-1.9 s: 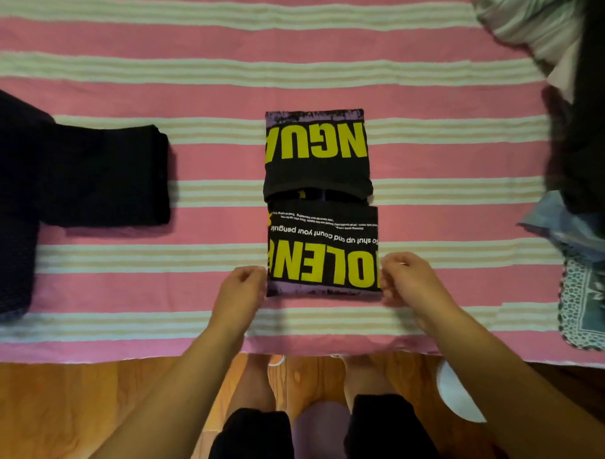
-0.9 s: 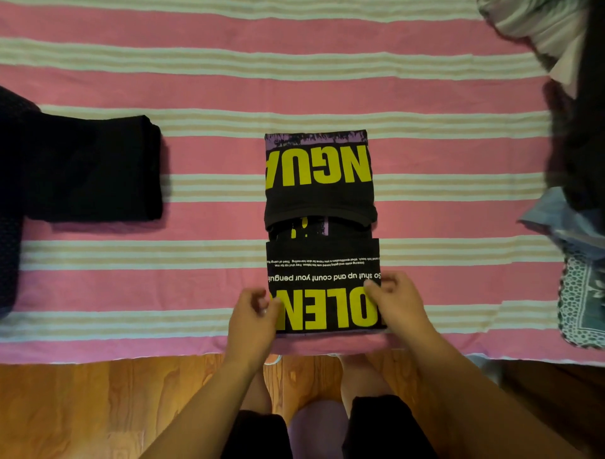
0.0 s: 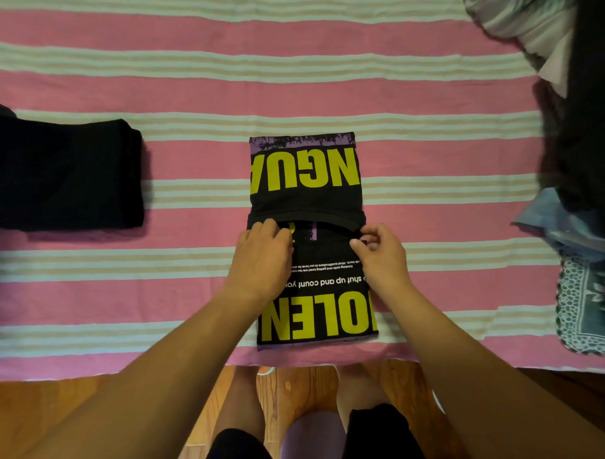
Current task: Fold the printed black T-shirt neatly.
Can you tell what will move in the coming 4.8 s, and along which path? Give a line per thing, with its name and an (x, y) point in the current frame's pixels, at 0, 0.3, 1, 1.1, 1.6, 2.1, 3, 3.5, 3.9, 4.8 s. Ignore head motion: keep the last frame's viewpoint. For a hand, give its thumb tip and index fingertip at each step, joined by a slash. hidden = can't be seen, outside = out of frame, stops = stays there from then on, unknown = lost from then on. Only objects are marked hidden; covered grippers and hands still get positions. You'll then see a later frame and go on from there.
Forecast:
black T-shirt with purple and yellow print: (310, 238) (311, 238) (311, 239) (311, 238) (307, 238) (309, 270) (309, 238) (315, 244) (158, 242) (89, 168)
left hand: (293, 243)/(288, 235) (305, 257)/(299, 242) (290, 248)/(290, 241) (287, 248)/(290, 239) (296, 354)/(295, 316) (283, 354)/(294, 341) (311, 236)/(307, 206) (269, 229)/(253, 219) (64, 213)/(66, 212) (77, 167)/(65, 134)
right hand: (351, 242)/(357, 231) (351, 251)/(360, 233) (346, 245)/(347, 229) (345, 244)/(347, 227) (328, 318)/(327, 285) (333, 356)/(327, 335) (319, 229)/(333, 197) (352, 232)/(370, 225) (187, 234)/(184, 221) (89, 167)/(100, 130)

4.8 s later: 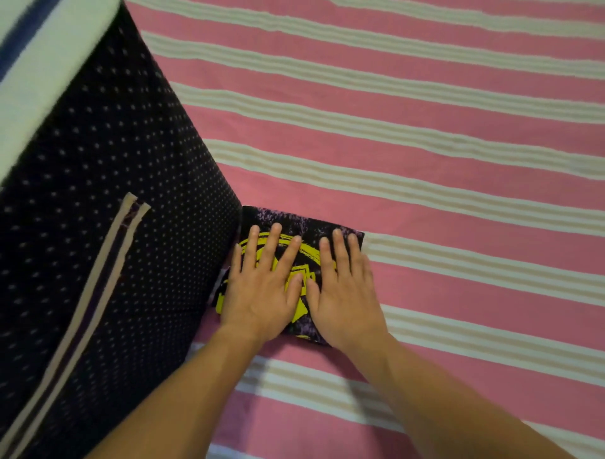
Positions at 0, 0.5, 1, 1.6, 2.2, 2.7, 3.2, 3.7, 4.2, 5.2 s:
black T-shirt with purple and yellow print: (298, 273) (285, 275) stops
black T-shirt with yellow GENUINE lettering: outside outside outside outside outside outside outside outside (568, 452) outside
left hand: (297, 276)/(292, 240) outside unknown
right hand: (311, 280)/(326, 243) outside outside unknown

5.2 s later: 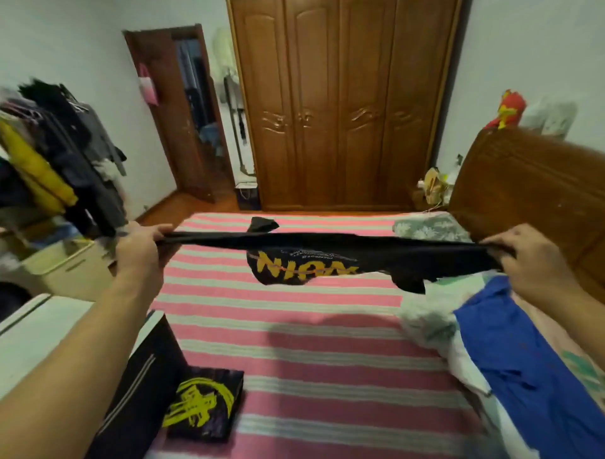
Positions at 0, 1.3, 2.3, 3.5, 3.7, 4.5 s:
black T-shirt with yellow GENUINE lettering: (326, 257) (329, 401) (330, 400) (332, 403) (331, 377) (324, 363)
left hand: (159, 236)/(169, 227) outside outside outside (252, 359)/(253, 361) (213, 437)/(214, 432)
right hand: (498, 247)/(488, 242) outside outside outside (429, 380)/(423, 383) (469, 437)/(459, 422)

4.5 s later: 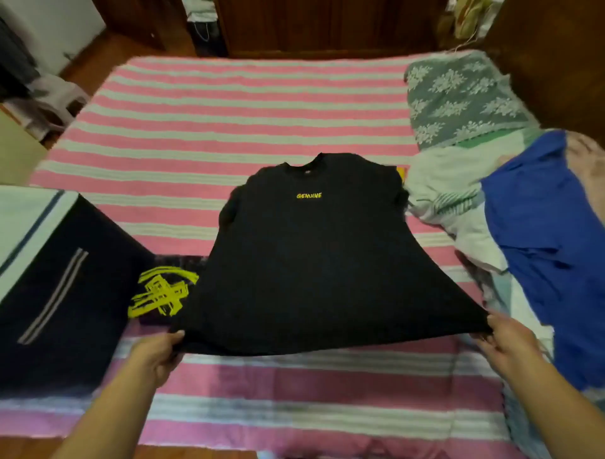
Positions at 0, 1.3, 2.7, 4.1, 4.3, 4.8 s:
black T-shirt with yellow GENUINE lettering: (317, 251) (322, 309) (349, 272) (308, 315) (297, 314) (286, 312)
left hand: (182, 336)/(180, 333) (197, 452)/(188, 448) (381, 234)/(376, 227) (294, 194)/(301, 199) (273, 236)/(274, 241) (301, 420)/(296, 426)
right hand: (487, 324)/(478, 309) (468, 451)/outside (425, 230)/(421, 222) (355, 429)/(357, 427) (307, 431)/(311, 419) (356, 416)/(363, 416)

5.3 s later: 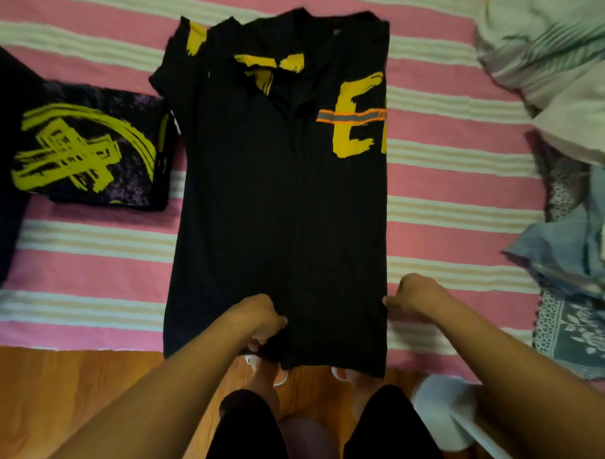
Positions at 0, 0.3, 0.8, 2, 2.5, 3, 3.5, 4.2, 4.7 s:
black T-shirt with yellow GENUINE lettering: (284, 194) (284, 194) (289, 149) (286, 146) (289, 149) (280, 180) (293, 132) (311, 145) (305, 148)
left hand: (284, 317)/(270, 328) (246, 125)/(246, 134) (249, 87)/(248, 82) (221, 45)/(220, 49) (220, 47)/(219, 48) (230, 78)/(232, 87) outside (356, 38)/(356, 41) (349, 92)/(344, 65)
right hand: (382, 297)/(401, 305) (401, 124)/(393, 123) (336, 46)/(329, 35) (324, 27)/(322, 22) (350, 54)/(366, 34) (258, 151)/(268, 120) (334, 111)/(332, 98) (379, 115)/(376, 130) (358, 91)/(364, 70)

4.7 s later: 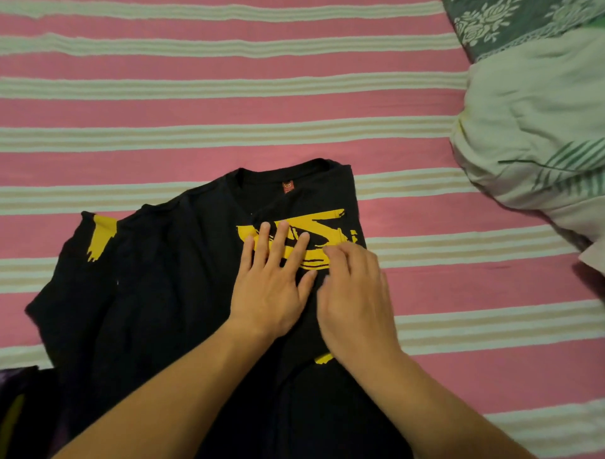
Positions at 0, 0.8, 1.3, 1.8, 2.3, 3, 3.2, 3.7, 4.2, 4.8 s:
black T-shirt with yellow GENUINE lettering: (255, 397) (244, 391) (193, 427) (256, 423) (251, 426) (235, 441) (243, 438) (262, 431) outside outside
left hand: (314, 269)/(302, 230) (96, 274)/(51, 282) (129, 297)/(147, 266) (157, 429)/(146, 399) (152, 425)/(146, 396) (155, 423)/(143, 389) (153, 425)/(151, 384) (250, 406)/(230, 397) (252, 445)/(260, 414) outside
right hand: (326, 277)/(328, 245) (241, 274)/(256, 233) (218, 248)/(224, 247) (223, 315)/(255, 281) (225, 208)/(228, 218) (235, 379)/(237, 391) (238, 346)/(264, 349) (252, 283)/(261, 286) (266, 314)/(250, 329) (266, 331)/(261, 325)

